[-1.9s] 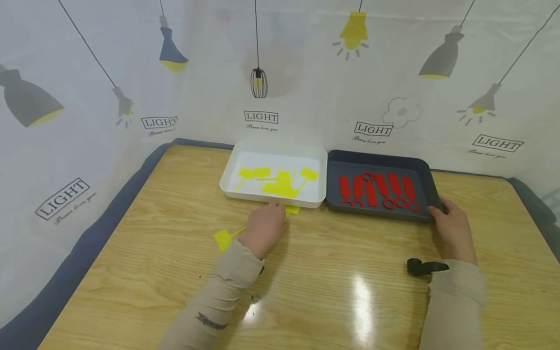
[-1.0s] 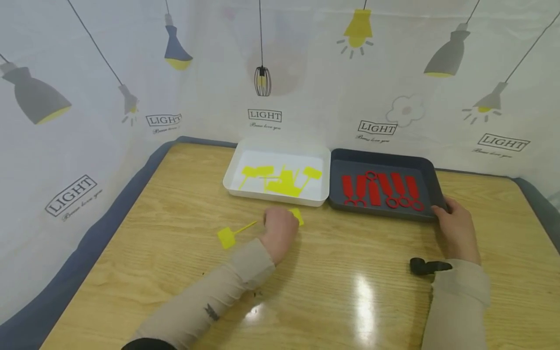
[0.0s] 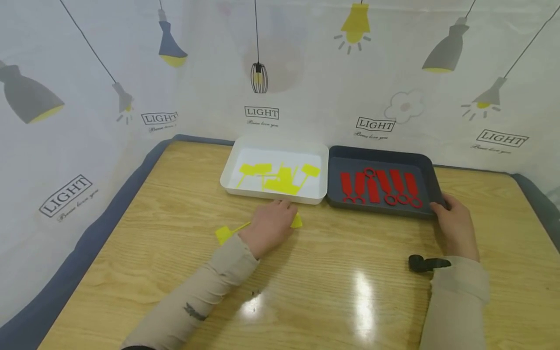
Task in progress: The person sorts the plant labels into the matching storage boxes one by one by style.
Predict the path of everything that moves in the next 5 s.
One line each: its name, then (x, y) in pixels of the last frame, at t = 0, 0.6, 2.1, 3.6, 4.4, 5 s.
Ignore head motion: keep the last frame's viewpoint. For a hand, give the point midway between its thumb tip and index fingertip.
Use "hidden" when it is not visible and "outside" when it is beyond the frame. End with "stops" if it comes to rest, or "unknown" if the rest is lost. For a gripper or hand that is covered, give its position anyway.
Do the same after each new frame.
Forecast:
yellow plant label: (297, 222) (296, 210) hidden hidden (308, 182) (309, 186)
left hand: (293, 219) (292, 219) (292, 220) (303, 170) (313, 182) (312, 190)

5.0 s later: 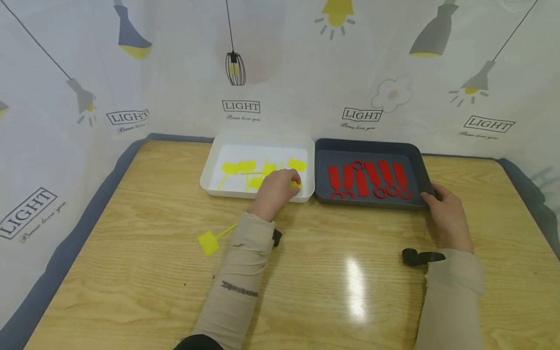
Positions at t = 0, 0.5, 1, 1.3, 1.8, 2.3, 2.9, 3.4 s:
left hand: (299, 186) (300, 187) (301, 188) (298, 187) (305, 183) (285, 179) (249, 200) (234, 218)

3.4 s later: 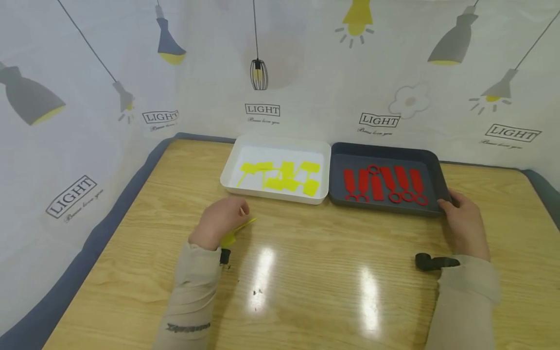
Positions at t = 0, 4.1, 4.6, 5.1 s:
yellow plant label: (227, 240) (276, 199) (285, 176) (284, 158)
left hand: (251, 213) (253, 183) (257, 167) (257, 157)

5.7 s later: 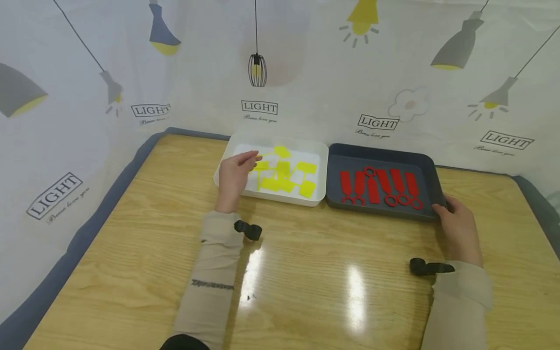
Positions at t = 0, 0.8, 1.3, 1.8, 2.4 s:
yellow plant label: (282, 152) (270, 159) stops
left hand: (258, 156) (263, 161) (267, 165) (267, 156) (268, 154)

